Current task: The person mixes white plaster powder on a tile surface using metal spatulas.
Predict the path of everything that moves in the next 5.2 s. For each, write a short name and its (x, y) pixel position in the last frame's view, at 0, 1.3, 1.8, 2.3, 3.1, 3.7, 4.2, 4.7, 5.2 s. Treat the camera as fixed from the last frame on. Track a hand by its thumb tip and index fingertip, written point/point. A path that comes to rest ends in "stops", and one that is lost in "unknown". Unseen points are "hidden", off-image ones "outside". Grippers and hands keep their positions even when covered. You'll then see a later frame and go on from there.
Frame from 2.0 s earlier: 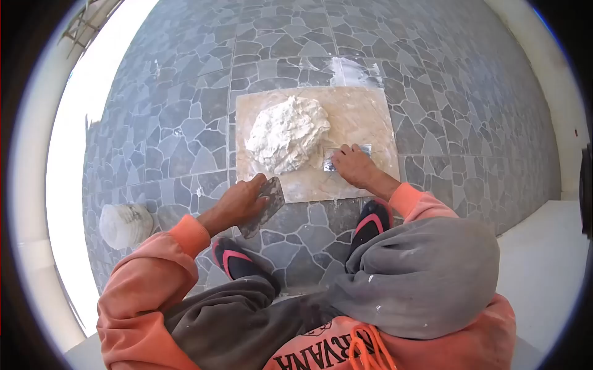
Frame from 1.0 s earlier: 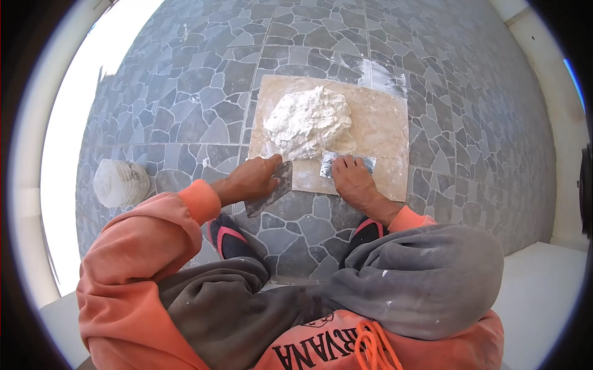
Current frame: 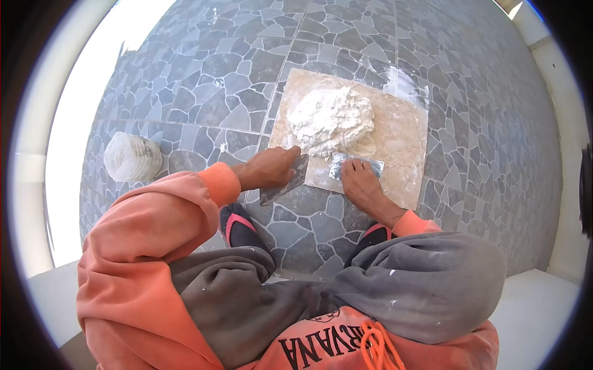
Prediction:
shiny silver metal scraper blade: (356, 169) (361, 171) (370, 163) (366, 167) (371, 165) (370, 162) (369, 169) (362, 167) (361, 169)
right hand: (348, 182)/(348, 172) (355, 179)/(354, 171) (360, 174)/(361, 168) (358, 175)/(359, 170) (361, 176)/(362, 172) (363, 175)/(364, 170) (362, 179)/(363, 175) (352, 176)/(353, 170) (351, 179)/(352, 173)

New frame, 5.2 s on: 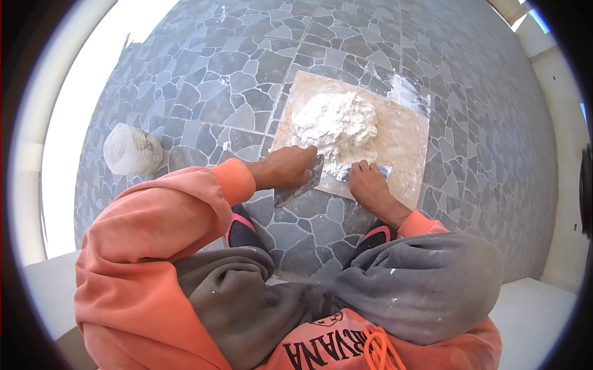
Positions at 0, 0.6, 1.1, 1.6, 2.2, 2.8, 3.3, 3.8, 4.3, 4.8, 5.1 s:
shiny silver metal scraper blade: (364, 173) (356, 178) (356, 168) (359, 173) (358, 171) (368, 171) (378, 165) (376, 170) (379, 160) (374, 168) (371, 169)
right hand: (354, 183)/(355, 177) (348, 185)/(348, 180) (349, 179)/(349, 175) (349, 182)/(351, 178) (350, 180)/(351, 177) (361, 183)/(362, 177) (372, 175)/(372, 168) (370, 179)/(369, 173) (372, 171)/(373, 165) (368, 174)/(368, 170) (364, 178)/(364, 174)

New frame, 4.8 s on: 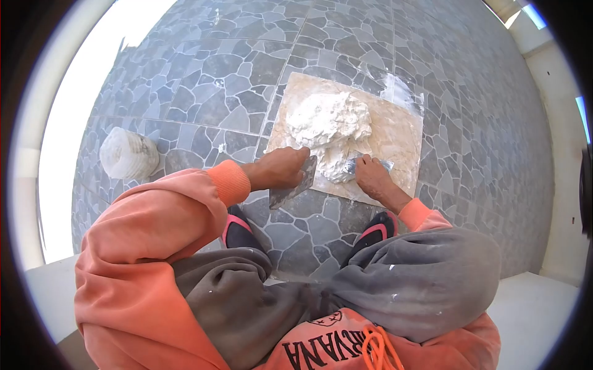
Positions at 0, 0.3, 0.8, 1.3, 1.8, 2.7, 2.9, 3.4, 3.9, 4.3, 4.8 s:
dark worn metal scraper blade: (296, 185) (296, 185) (295, 188) (291, 188) (308, 163) hidden hidden hidden hidden hidden hidden
shiny silver metal scraper blade: (369, 166) (366, 168) (371, 171) (374, 180) (369, 172) (364, 172) (370, 175) (370, 173) (364, 159) stops
left hand: (297, 172)/(296, 161) (297, 173)/(297, 160) (299, 174)/(299, 160) (294, 174)/(293, 160) (299, 168)/(301, 150) (297, 196)/(305, 183) (296, 196)/(304, 183) (300, 193)/(307, 182) (299, 195)/(305, 183) stops
right hand: (362, 173)/(362, 169) (359, 177)/(359, 173) (366, 183)/(367, 178) (368, 190)/(368, 183) (363, 180)/(364, 175) (358, 181)/(359, 176) (365, 184)/(366, 180) (366, 181)/(366, 177) (359, 172)/(358, 166) (354, 173)/(352, 167) (357, 172)/(358, 167)

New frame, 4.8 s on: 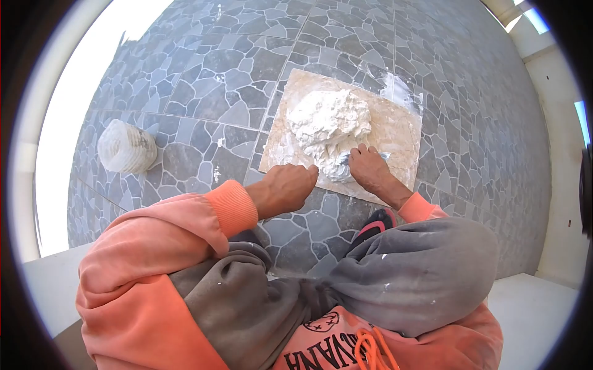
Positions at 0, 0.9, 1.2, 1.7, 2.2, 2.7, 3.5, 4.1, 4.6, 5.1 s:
shiny silver metal scraper blade: (363, 158) (362, 161) (367, 172) (363, 160) (360, 155) (362, 163) (357, 150) (357, 151) (367, 160) (376, 146)
right hand: (357, 168)/(358, 163) (357, 172)/(355, 167) (360, 180)/(359, 175) (358, 168)/(358, 163) (356, 164)/(355, 158) (353, 170)/(353, 167) (351, 159)/(350, 154) (349, 162)/(349, 158) (362, 165)/(361, 161) (372, 159)/(371, 154)

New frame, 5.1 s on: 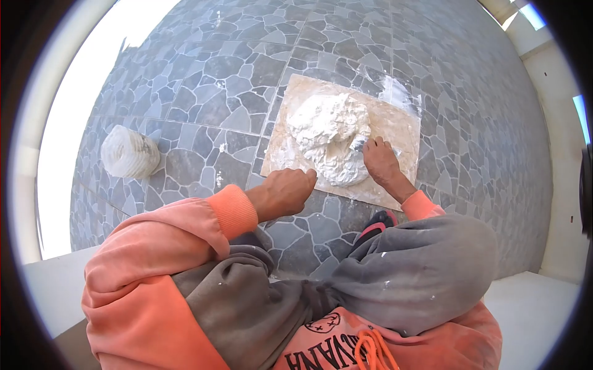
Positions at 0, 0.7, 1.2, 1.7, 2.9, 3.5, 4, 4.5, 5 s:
shiny silver metal scraper blade: (375, 148) (382, 150) (383, 147) (372, 157) (360, 157) (369, 145) (368, 154) (371, 141) (362, 159)
right hand: (371, 161)/(370, 157) (377, 159)/(377, 155) (379, 157)/(378, 153) (370, 165)/(368, 162) (356, 165)/(356, 162) (364, 157)/(363, 154) (365, 163)/(364, 159) (368, 152)/(366, 149) (358, 168)/(357, 165)

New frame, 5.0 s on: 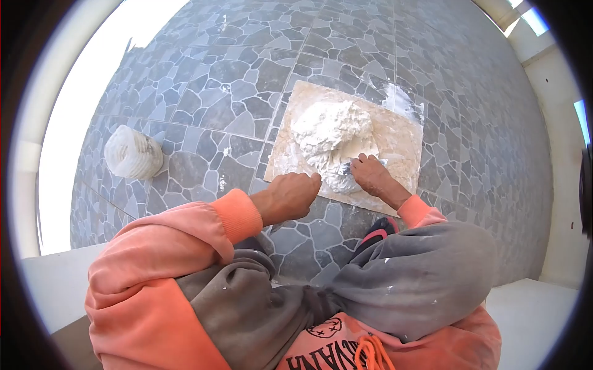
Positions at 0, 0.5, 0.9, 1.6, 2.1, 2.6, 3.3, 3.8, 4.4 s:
shiny silver metal scraper blade: (364, 166) (363, 158) (366, 176) (363, 162) (365, 151) (355, 166) (353, 164) (350, 160) (356, 157)
right hand: (360, 175)/(360, 172) (358, 168)/(357, 164) (364, 183)/(362, 180) (359, 169)/(358, 166) (359, 162)/(358, 159) (352, 176)/(351, 171) (348, 173)/(347, 168) (345, 174)/(346, 171) (351, 168)/(351, 166)

